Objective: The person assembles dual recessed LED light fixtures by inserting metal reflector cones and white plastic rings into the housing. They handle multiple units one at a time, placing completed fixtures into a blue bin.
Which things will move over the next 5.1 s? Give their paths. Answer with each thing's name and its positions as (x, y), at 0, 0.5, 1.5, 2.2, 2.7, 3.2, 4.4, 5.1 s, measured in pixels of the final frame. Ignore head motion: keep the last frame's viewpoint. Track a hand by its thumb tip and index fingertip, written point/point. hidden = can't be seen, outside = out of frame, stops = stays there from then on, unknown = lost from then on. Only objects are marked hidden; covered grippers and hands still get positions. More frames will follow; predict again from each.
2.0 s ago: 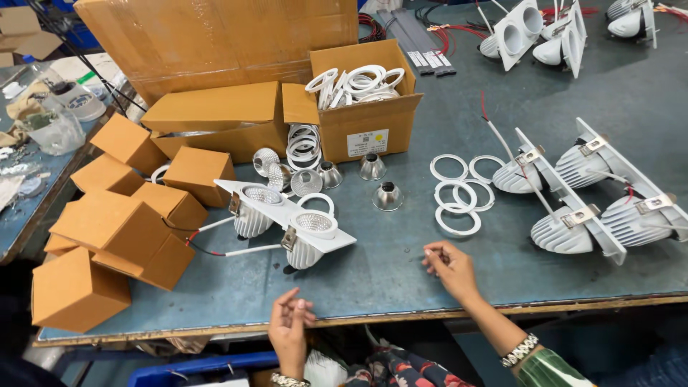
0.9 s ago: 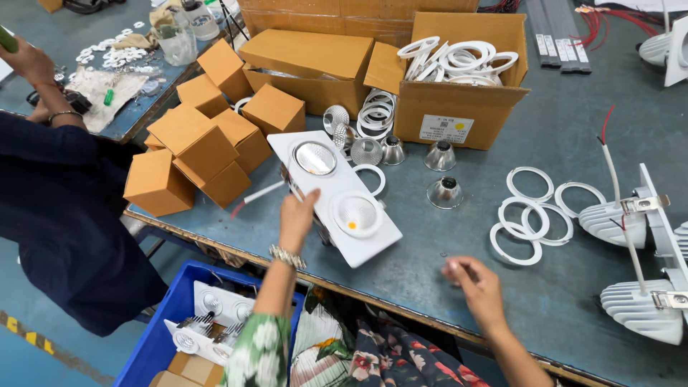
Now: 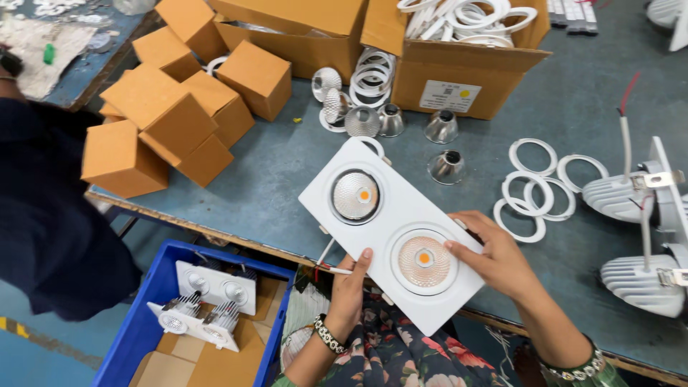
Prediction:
white dual LED light fixture: (392, 234) (439, 250) (439, 247) (437, 251) (428, 256) stops
left hand: (368, 252)/(379, 246) (424, 282)/(432, 277) (405, 239)/(397, 188) (401, 248)/(404, 196) (394, 246)/(391, 198) (378, 215)/(382, 204) (392, 265)/(388, 222) (395, 254)/(396, 213)
right hand: (448, 247)/(446, 222) (459, 226)/(461, 212) (464, 233)/(469, 210) (464, 241)/(470, 214) (453, 250)/(461, 220) stops

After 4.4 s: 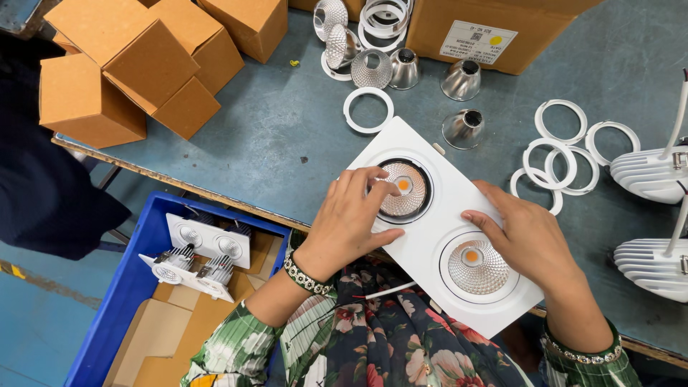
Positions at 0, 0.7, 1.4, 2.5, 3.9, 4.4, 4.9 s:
left hand: (396, 235)/(396, 190) (401, 224)/(406, 181) (396, 224)/(398, 174) (395, 219)/(404, 187) (394, 222)/(404, 198) (392, 220)/(410, 182) (396, 218)/(415, 186)

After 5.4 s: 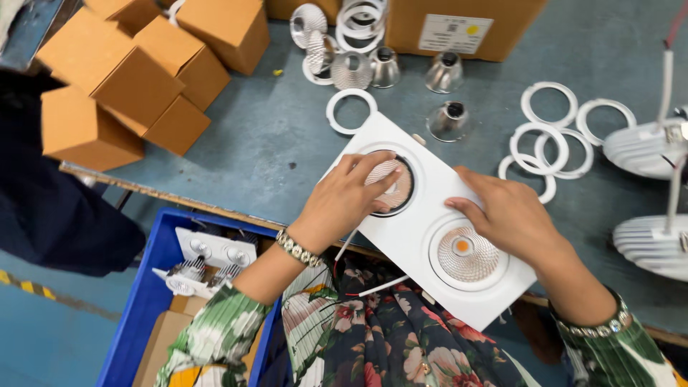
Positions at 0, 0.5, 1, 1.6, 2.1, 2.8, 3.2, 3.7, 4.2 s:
white dual LED light fixture: (427, 219) (398, 232) (390, 234) (425, 220) (432, 223) (434, 222) (438, 222) (428, 221) (417, 220)
left hand: (380, 211)/(398, 177) (384, 244)/(390, 192) (376, 253)/(372, 192) (365, 174)/(338, 131) (376, 177)/(377, 150) (368, 165)/(376, 154) (374, 172)/(373, 153) (366, 157)/(366, 146) (356, 152)/(356, 138)
right hand: (447, 203)/(458, 168) (418, 219)/(431, 185) (413, 223)/(426, 187) (432, 210)/(442, 161) (399, 252)/(402, 195) (400, 244)/(404, 190) (401, 243)/(401, 196) (453, 232)/(474, 169) (513, 174)/(524, 162)

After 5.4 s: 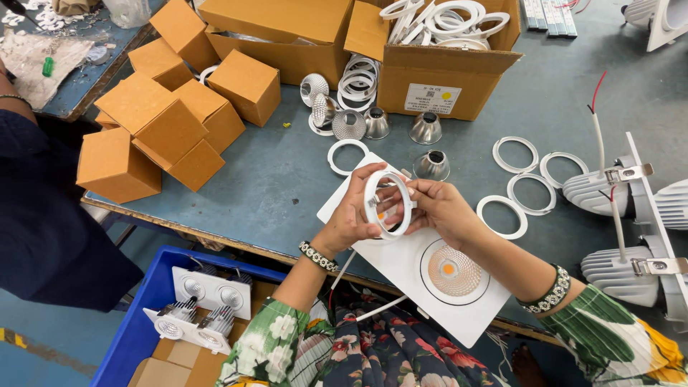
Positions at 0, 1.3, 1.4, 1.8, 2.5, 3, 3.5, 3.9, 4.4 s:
white dual LED light fixture: (419, 245) (404, 255) (403, 254) stops
left hand: (378, 229)/(380, 161) (381, 239)/(378, 175) (381, 241)/(377, 174) (367, 250)/(392, 184) (388, 240)/(368, 178) (385, 244)/(368, 180) (391, 243)/(367, 182) (415, 199)/(380, 150) (292, 160)/(343, 129)
right hand: (412, 191)/(397, 192) (410, 179)/(397, 189) (409, 179)/(396, 190) (406, 180)/(395, 189) (404, 180)/(392, 188) (403, 181)/(391, 189) (405, 179)/(396, 186) (418, 170)/(397, 190) (413, 178)/(399, 186)

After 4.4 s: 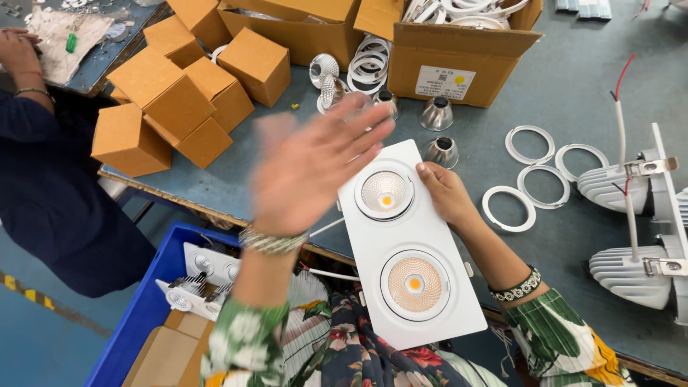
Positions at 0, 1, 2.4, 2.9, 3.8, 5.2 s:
white dual LED light fixture: (400, 241) (395, 234) (130, 335) (169, 347) (160, 332) hidden
white dual LED light fixture: (654, 226) (654, 226) hidden hidden hidden (621, 234)
left hand: (288, 137)/(344, 108) (391, 255)/(377, 209) (137, 334)/(153, 317) (198, 339)/(199, 343) (232, 314)/(230, 301) (341, 228)/(345, 223)
right hand: (420, 165)/(406, 174) (351, 210)/(365, 124) (305, 239)/(292, 199) (344, 241)/(334, 201) (293, 252)/(284, 214) (642, 316)/(609, 289)

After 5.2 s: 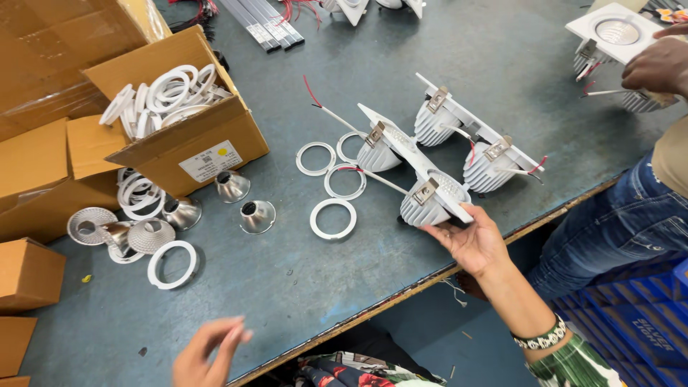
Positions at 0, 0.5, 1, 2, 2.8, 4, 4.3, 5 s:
white dual LED light fixture: (414, 167) (401, 193) (294, 261) (291, 268) (270, 282) (276, 282) (276, 282) (281, 278)
white plastic ring: (172, 264) (172, 264) (172, 264) (171, 288) (228, 247) (241, 240) (242, 240) (250, 236)
left hand: (235, 331)/(238, 322) (367, 189)/(364, 185) (251, 288)/(244, 272) (191, 280)/(183, 285) (250, 281)/(214, 227) (253, 268)/(240, 209) (251, 271)/(246, 211) (254, 268)/(250, 212)
right hand: (465, 205)/(442, 202) (440, 247)/(443, 222) (360, 239)/(361, 234) (314, 259)/(305, 248) (297, 265)/(287, 252) (297, 269)/(289, 255) stops

